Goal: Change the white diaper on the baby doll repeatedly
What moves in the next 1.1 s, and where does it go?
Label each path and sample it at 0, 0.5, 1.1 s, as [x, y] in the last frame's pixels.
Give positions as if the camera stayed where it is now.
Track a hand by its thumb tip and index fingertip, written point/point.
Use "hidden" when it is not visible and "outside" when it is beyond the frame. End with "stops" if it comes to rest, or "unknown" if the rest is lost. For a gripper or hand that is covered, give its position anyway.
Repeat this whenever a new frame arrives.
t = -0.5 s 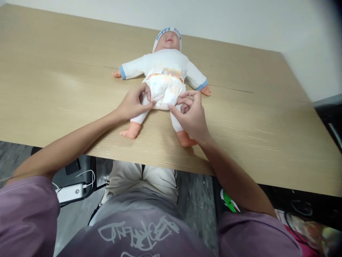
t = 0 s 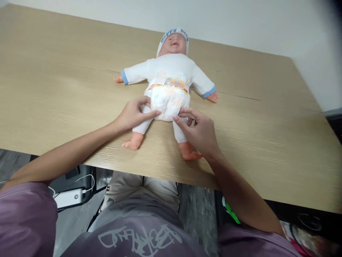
left hand: [162, 113]/[153, 110] [164, 111]/[153, 113] [160, 102]/[153, 107]
right hand: [173, 116]/[176, 114] [168, 116]/[172, 121] [173, 112]/[178, 121]

